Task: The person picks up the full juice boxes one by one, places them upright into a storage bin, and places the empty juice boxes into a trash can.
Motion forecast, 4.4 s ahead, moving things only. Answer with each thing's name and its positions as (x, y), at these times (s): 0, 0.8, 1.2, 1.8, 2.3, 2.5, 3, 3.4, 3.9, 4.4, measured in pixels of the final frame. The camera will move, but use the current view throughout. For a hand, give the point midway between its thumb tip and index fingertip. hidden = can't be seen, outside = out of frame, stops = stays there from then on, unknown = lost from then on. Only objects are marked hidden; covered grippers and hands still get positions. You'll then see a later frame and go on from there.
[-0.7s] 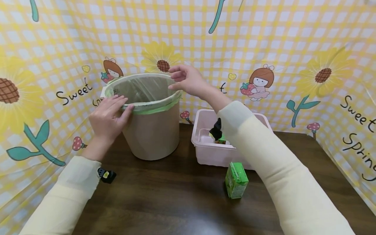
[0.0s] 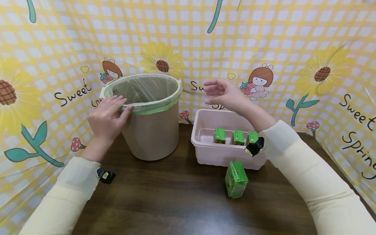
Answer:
right hand: (198, 93) (224, 119) (230, 136) (233, 158) (232, 166) (232, 169) (230, 171) (229, 170) (228, 172) (225, 171)

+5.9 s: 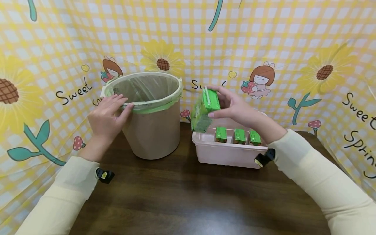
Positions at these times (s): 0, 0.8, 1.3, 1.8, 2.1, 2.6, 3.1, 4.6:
green juice box: (204, 110) (176, 72) (162, 72) (159, 80) (158, 83) (154, 86) (154, 91) hidden
right hand: (200, 102) (174, 62) (157, 63) (152, 71) (150, 76) (146, 80) (146, 79) unknown

